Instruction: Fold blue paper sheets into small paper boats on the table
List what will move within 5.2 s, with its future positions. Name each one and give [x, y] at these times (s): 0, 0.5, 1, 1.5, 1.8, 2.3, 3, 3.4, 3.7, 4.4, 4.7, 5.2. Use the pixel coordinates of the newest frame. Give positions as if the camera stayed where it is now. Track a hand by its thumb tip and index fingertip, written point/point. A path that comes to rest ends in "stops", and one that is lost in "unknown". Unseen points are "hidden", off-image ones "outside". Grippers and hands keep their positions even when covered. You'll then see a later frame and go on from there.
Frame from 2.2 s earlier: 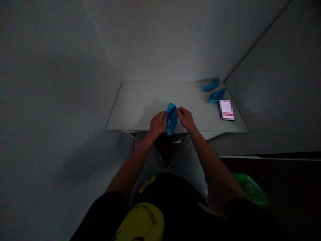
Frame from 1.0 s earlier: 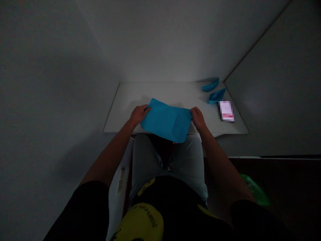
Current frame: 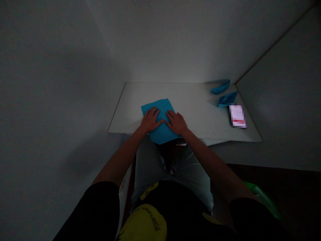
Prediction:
blue origami paper: [161, 120] [152, 111] [145, 113] [141, 111] [137, 109] stops
blue origami paper: [228, 100] [228, 100] [228, 100] [228, 100] [228, 100] [197, 102] [174, 119] [174, 122] [172, 123] [172, 122] [173, 121] [176, 120]
left hand: [163, 119]/[160, 110] [153, 117]/[149, 108] [145, 120]/[141, 108] [140, 119]/[137, 108] [137, 117]/[139, 109] [167, 119]/[166, 113] [169, 116]/[171, 112] [170, 117]/[171, 116] [168, 117]/[169, 115] [173, 115]/[171, 113] [171, 112]/[171, 112] [174, 107]/[171, 108]
right hand: [166, 121]/[165, 113] [155, 114]/[159, 105] [151, 104]/[154, 96] [180, 107]/[183, 98] [211, 108]/[218, 100] [192, 113]/[190, 112] [177, 126]/[171, 124] [177, 119]/[175, 116] [177, 123]/[175, 120] [176, 123]/[172, 119] [173, 124]/[173, 117] [176, 123]/[176, 114]

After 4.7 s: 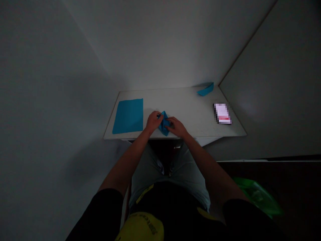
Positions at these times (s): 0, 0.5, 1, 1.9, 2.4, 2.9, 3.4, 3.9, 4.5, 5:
blue origami paper: [165, 123] [167, 122] [169, 117] [171, 124] [170, 121] [167, 119] [168, 119] [169, 119] [171, 123] [172, 120]
left hand: [162, 115]/[162, 116] [164, 111]/[161, 111] [163, 116]/[163, 117] [167, 120]/[167, 121] [163, 119]/[162, 120] [151, 115]/[149, 117] [151, 105]/[150, 104] [171, 126]/[165, 115] [169, 131]/[168, 118] [165, 141]/[167, 130]
right hand: [165, 127]/[164, 120] [168, 125]/[167, 117] [171, 123]/[170, 113] [170, 119]/[171, 119] [176, 113]/[177, 117] [186, 110]/[186, 115] [192, 118]/[192, 121] [188, 121]/[189, 118] [166, 111]/[166, 105] [170, 102]/[173, 96]

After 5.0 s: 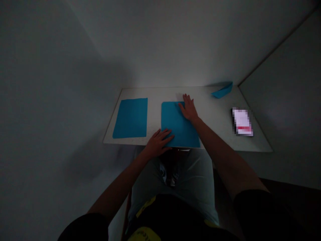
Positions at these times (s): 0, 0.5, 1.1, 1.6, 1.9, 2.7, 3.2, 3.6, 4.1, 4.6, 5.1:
blue origami paper: [179, 125] [168, 114] [128, 111] [131, 117] stops
blue origami paper: [222, 91] [222, 91] [222, 91] [222, 91] [222, 91] [231, 93] [177, 114] [168, 126] [174, 131] stops
left hand: [170, 149]/[174, 136] [150, 109]/[151, 111] [117, 129]/[120, 129] [131, 129]/[135, 125] [161, 130]/[158, 121] [160, 131]/[157, 122] [164, 126]/[161, 119] [164, 123]/[164, 119] [166, 123]/[167, 129] [166, 124]/[169, 124] [172, 120]/[171, 119]
right hand: [178, 103]/[182, 95] [203, 117]/[203, 110] [197, 119]/[197, 114] [195, 120]/[194, 117] [201, 113]/[203, 109] [211, 96]/[208, 97] [177, 126]/[176, 120] [177, 133]/[174, 126] [177, 129]/[174, 124] [175, 131]/[174, 125] [175, 133]/[172, 124]

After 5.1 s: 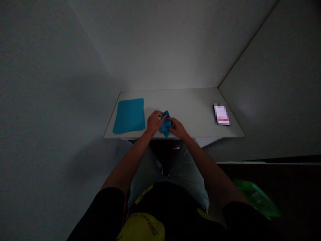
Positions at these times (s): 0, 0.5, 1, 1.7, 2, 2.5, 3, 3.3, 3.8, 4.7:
blue origami paper: [166, 124] [167, 121] [171, 119] [167, 119] [171, 123] [171, 123] [167, 122] [168, 119] [171, 121] [168, 119]
left hand: [165, 115]/[164, 115] [162, 110]/[162, 111] [166, 105]/[165, 106] [161, 114]/[164, 118] [167, 120]/[171, 117] [165, 121]/[165, 126] [154, 115]/[154, 120] [152, 115]/[153, 119] [161, 107]/[158, 103] [162, 111]/[157, 104]
right hand: [168, 127]/[166, 119] [171, 124]/[169, 118] [173, 122]/[171, 118] [171, 121]/[171, 117] [171, 118]/[172, 117] [174, 111]/[173, 114] [182, 109]/[184, 115] [185, 111]/[185, 114] [192, 119]/[192, 120] [165, 112]/[168, 105]

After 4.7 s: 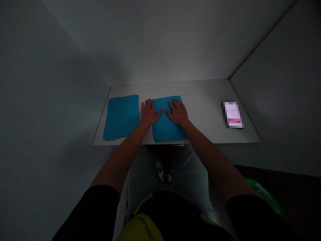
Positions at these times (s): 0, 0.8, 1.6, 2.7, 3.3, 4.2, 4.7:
blue origami paper: [169, 120] [169, 115] [171, 125] [173, 128] [172, 124] [173, 123] [175, 125]
left hand: [162, 110]/[155, 101] [165, 123]/[157, 110] [160, 130]/[159, 119] [155, 118]/[154, 117] [170, 129]/[167, 119] [164, 125]/[156, 112] [164, 130]/[170, 123]
right hand: [165, 110]/[168, 101] [177, 112]/[174, 105] [182, 129]/[182, 118] [189, 119]/[190, 117] [176, 123]/[174, 113] [182, 124]/[189, 111] [182, 125]/[182, 114]

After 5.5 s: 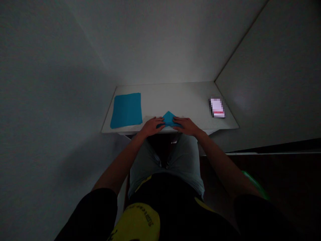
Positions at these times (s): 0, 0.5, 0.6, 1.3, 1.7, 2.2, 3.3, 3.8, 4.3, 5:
blue origami paper: [169, 120] [170, 119] [170, 119] [170, 121] [169, 121] [169, 125] [168, 121] [169, 128] [169, 128] [169, 131]
left hand: [164, 126]/[166, 124] [164, 121]/[164, 122] [163, 121]/[164, 122] [164, 123]/[167, 120] [166, 129]/[169, 123] [158, 133]/[163, 126] [158, 122]/[161, 119] [156, 131]/[160, 127] [157, 127]/[158, 120] [157, 128]/[159, 123]
right hand: [173, 128]/[171, 122] [175, 123]/[172, 121] [175, 121]/[173, 121] [176, 121]/[174, 117] [172, 127]/[170, 121] [181, 132]/[177, 124] [179, 123]/[175, 119] [183, 130]/[178, 126] [180, 126]/[178, 120] [180, 126]/[176, 120]

